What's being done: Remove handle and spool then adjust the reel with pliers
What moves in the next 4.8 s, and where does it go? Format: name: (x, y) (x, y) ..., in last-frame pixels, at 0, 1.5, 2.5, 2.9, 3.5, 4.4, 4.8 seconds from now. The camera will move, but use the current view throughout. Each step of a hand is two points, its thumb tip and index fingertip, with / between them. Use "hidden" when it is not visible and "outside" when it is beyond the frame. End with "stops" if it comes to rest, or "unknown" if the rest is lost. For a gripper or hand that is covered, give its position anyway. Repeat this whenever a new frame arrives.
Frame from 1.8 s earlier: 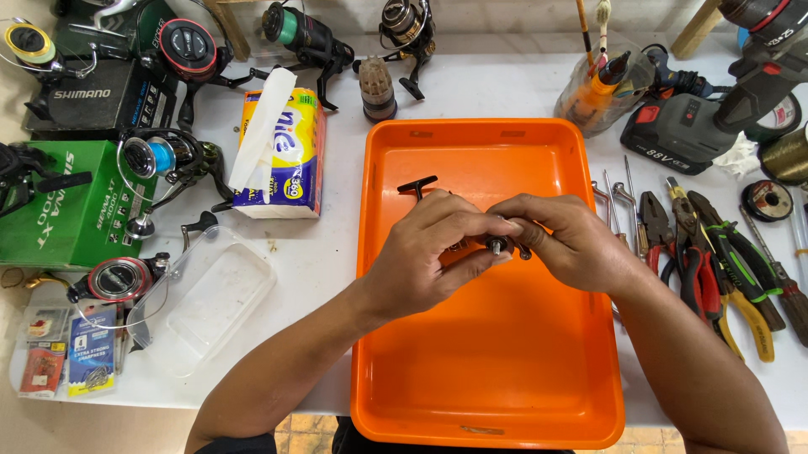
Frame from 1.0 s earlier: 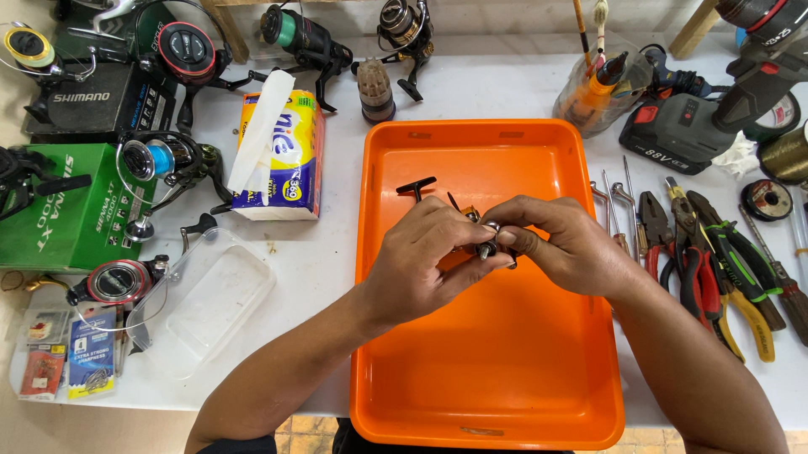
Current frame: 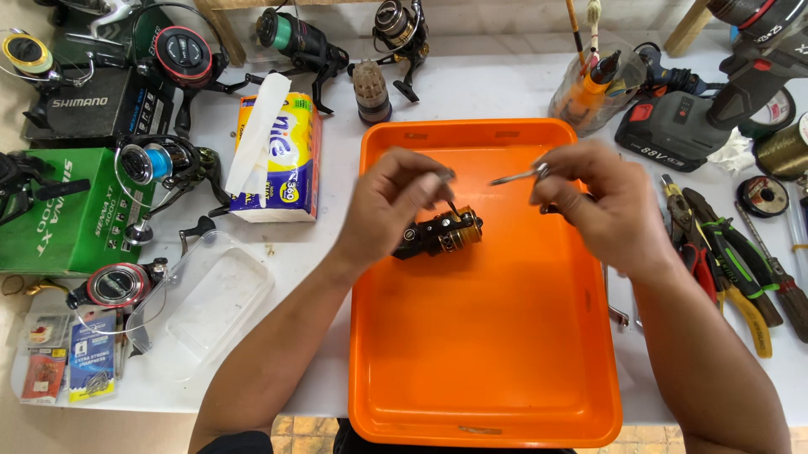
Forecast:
metal reel handle with round knob: (540, 179) (493, 192) (511, 167) (515, 162) (482, 186) (470, 190) (498, 136)
left hand: (434, 180)/(438, 171) (458, 184)/(458, 248) (413, 160)/(469, 185) (375, 142)/(419, 174) (464, 195)/(472, 194) (433, 173)/(469, 189) (401, 190)/(420, 143)
right hand: (546, 182)/(545, 170) (522, 175)/(525, 177) (555, 159)/(567, 148) (558, 152)/(568, 147) (514, 186)/(519, 178) (488, 194)/(486, 185) (521, 161)/(525, 153)

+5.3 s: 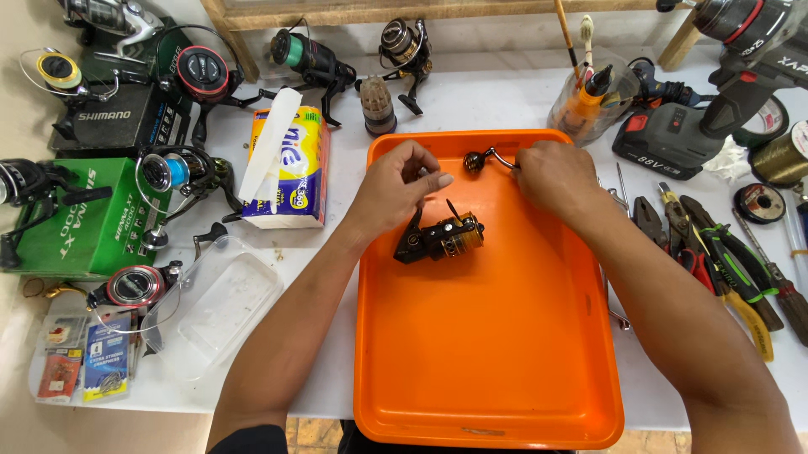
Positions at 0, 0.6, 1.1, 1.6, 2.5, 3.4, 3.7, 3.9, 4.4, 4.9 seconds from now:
metal reel handle with round knob: (496, 156) (522, 167) (520, 168) (505, 159) stops
left hand: (448, 179)/(437, 169) (510, 157)/(509, 147) (515, 150)/(498, 135) (446, 220)/(433, 195) (454, 251)/(449, 210) (461, 258)/(456, 218) (459, 264)/(452, 220) (458, 260)/(448, 214) stops
right hand: (522, 170)/(526, 167) (529, 167)/(528, 148) (536, 167)/(535, 155) (532, 162)/(530, 152) (490, 232)/(488, 235) (494, 244)/(488, 238) (498, 230)/(490, 244) (498, 235)/(488, 220) (497, 245)/(492, 242) (498, 232)/(494, 238)

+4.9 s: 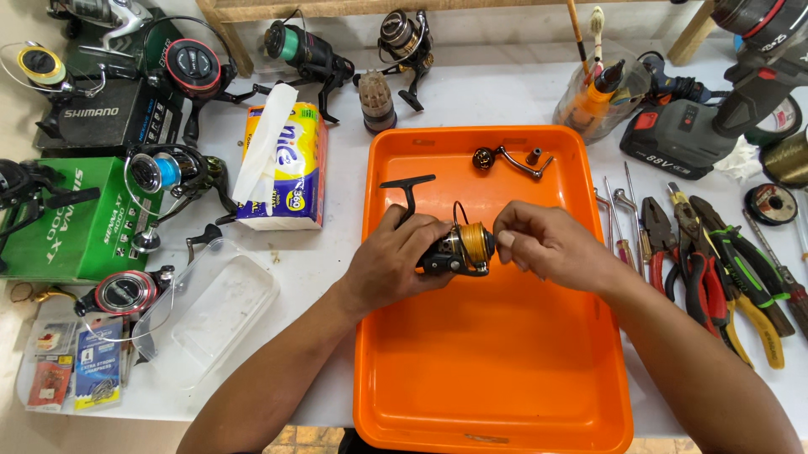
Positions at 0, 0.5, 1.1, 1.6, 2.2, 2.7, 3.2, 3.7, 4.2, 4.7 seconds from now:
black and gold spinning reel with orange line: (454, 248) (451, 248) (452, 251) (447, 249) (449, 249) (441, 231) (454, 233) (468, 224) (482, 232) (483, 236)
left hand: (460, 262)/(453, 224) (453, 259)/(453, 227) (457, 264)/(455, 227) (459, 268)/(456, 222) (461, 275)/(455, 220) (449, 261)/(442, 209) (469, 263)/(457, 209) (484, 257)/(469, 200) (499, 264)/(488, 220) (493, 247)/(482, 233)
right hand: (504, 236)/(499, 241) (501, 238)/(485, 245) (501, 237)/(486, 242) (494, 244)/(489, 242) (495, 237)/(489, 237) (488, 234)/(489, 234) (504, 230)/(499, 225) (526, 212)/(521, 205) (535, 226)/(524, 230) (536, 227)/(525, 238)

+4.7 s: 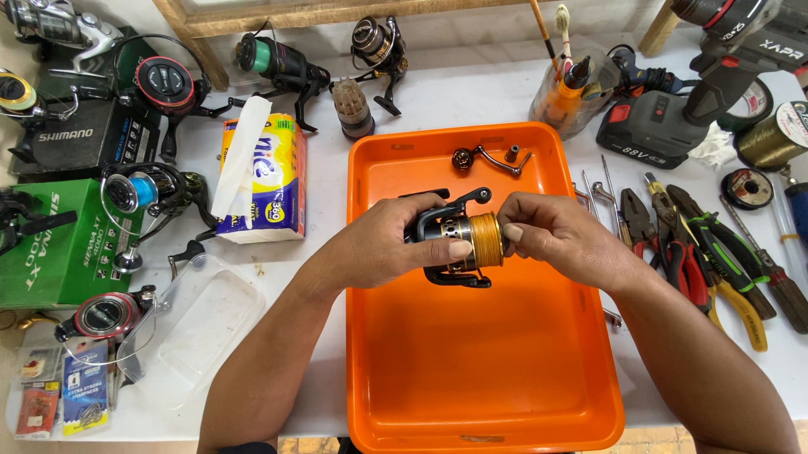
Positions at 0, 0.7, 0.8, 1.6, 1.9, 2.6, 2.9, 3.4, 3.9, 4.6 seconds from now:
black and gold spinning reel with orange line: (457, 238) (447, 226) stops
left hand: (465, 250)/(456, 235) (450, 223)/(443, 225) (452, 222)/(446, 218) (445, 206)/(445, 218) (460, 248)/(447, 216) (438, 191)/(443, 206) (448, 202)/(446, 199) (452, 207)/(448, 215) (464, 254)/(446, 213) (462, 251)/(445, 212)
right hand: (512, 227)/(503, 238) (499, 222)/(491, 217) (504, 216)/(494, 212) (495, 218)/(489, 230) (495, 228)/(490, 221) (493, 224)/(489, 214) (491, 228)/(485, 223) (499, 220)/(492, 221) (503, 216)/(500, 213) (498, 220)/(488, 220)

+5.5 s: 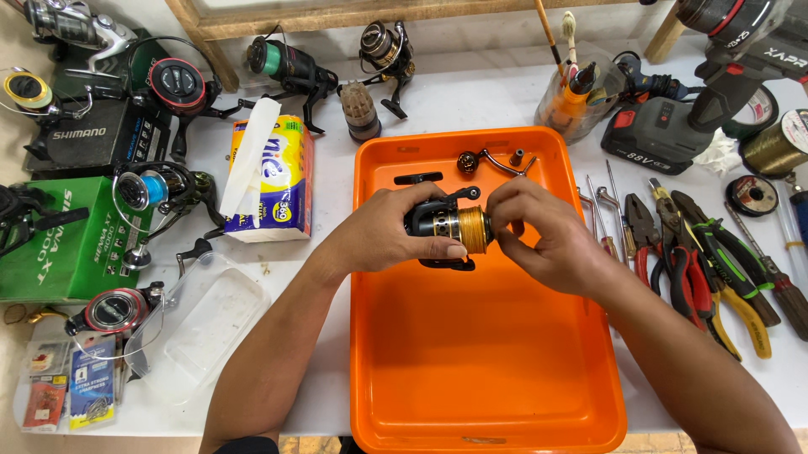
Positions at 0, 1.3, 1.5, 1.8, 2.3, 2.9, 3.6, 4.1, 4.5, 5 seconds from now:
black and gold spinning reel with orange line: (447, 227) (445, 229) (443, 226) (445, 228) (444, 227) (459, 222) (461, 224) (463, 224) (462, 225) (445, 230)
left hand: (467, 251)/(452, 217) (464, 254)/(450, 216) (461, 246)/(446, 214) (465, 251)/(451, 216) (465, 250)/(449, 214) (483, 264)/(457, 174) unknown
right hand: (499, 226)/(491, 225) (498, 232)/(489, 225) (493, 225)/(487, 220) (501, 217)/(493, 216) (496, 221)/(490, 223) (487, 211)/(477, 211) (489, 209)/(475, 199) (494, 207)/(478, 198) (488, 220)/(480, 201) (491, 229)/(481, 203)

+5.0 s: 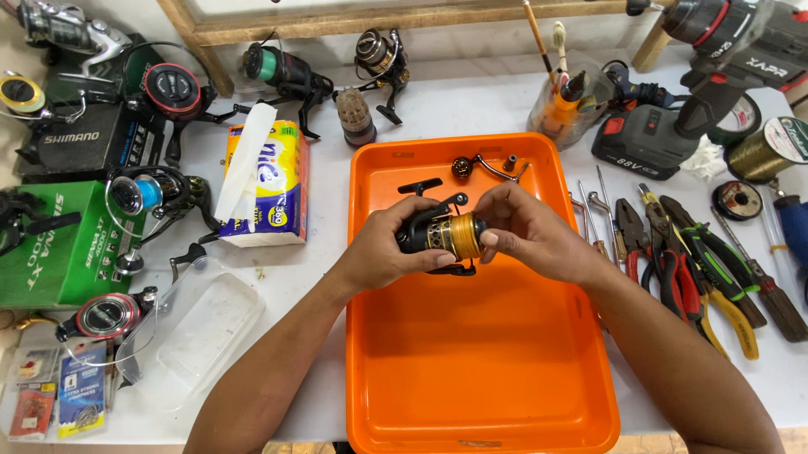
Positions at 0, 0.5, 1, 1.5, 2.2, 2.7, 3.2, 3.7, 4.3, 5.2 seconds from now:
left hand: (452, 261)/(445, 209) (449, 260)/(438, 208) (443, 253)/(436, 211) (444, 251)/(435, 210) (445, 248)/(435, 209) (445, 243)/(434, 206) (448, 244)/(437, 208) (438, 230)/(435, 207) (438, 229)/(434, 207) (445, 240)/(437, 213)
right hand: (485, 234)/(475, 208) (486, 235)/(480, 219) (484, 229)/(475, 231) (484, 234)/(477, 227) (486, 229)/(477, 230) (487, 232)/(480, 224) (485, 225)/(480, 227) (490, 221)/(478, 217) (489, 223)/(478, 221) (487, 237)/(483, 234)

